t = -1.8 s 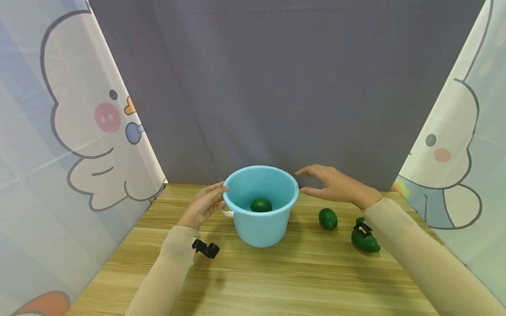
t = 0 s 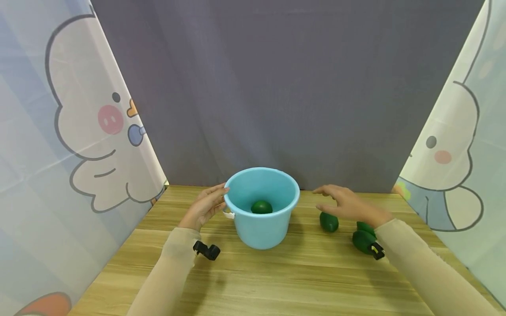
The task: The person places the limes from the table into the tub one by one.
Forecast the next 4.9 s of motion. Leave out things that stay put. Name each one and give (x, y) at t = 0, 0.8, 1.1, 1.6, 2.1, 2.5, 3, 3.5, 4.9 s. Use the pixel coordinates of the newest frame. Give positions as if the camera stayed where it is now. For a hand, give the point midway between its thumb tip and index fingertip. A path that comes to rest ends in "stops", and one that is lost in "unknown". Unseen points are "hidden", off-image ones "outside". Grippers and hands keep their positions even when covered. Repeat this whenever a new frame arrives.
right hand: (317, 202) (321, 208) (323, 210) (323, 213) (324, 215) stops

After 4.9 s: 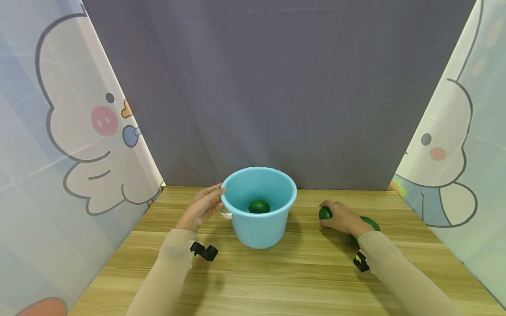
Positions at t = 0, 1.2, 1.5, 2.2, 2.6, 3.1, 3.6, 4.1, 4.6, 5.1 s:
green lime: (326, 214) (327, 205) (326, 204) (326, 199) (325, 197) (325, 195) (324, 190) (324, 187) (324, 185) (321, 182)
right hand: (322, 217) (322, 208) (321, 206) (322, 203) (320, 200) (320, 197) (319, 193) (319, 191) (318, 188) (316, 184)

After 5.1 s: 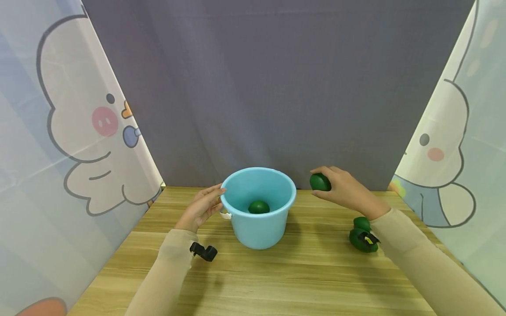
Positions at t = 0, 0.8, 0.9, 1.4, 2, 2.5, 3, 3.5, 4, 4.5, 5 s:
green lime: (320, 183) (316, 178) (315, 178) (311, 175) (302, 175) (295, 176) (288, 177) (283, 179) (279, 181) (279, 181) hidden
right hand: (315, 185) (311, 180) (309, 179) (304, 177) (296, 178) (288, 179) (281, 179) (275, 182) stops

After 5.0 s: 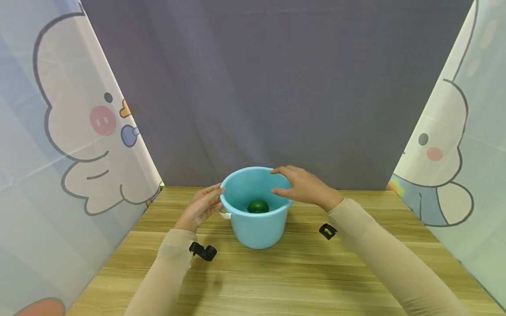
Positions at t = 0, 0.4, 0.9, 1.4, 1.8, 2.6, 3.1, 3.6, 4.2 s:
right hand: (272, 184) (273, 186) (277, 186) (284, 187) (292, 188) (306, 191) (315, 195) (322, 201) (333, 213)

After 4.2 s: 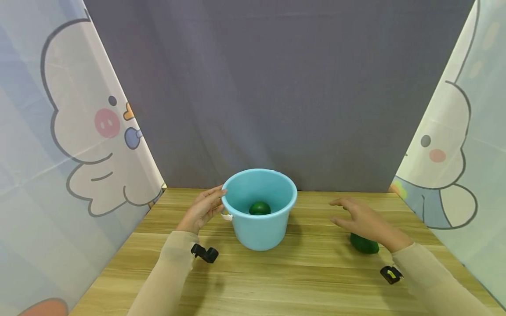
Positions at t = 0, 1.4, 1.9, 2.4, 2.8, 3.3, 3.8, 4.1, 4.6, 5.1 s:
green lime: (364, 242) (364, 242) (364, 242) (362, 240) (359, 241) (356, 242) (352, 242) (351, 242) (351, 241) (351, 237)
right hand: (334, 215) (353, 232) (357, 236) (360, 242) (357, 245) (353, 245) (348, 247) (347, 247) (346, 246) (347, 242)

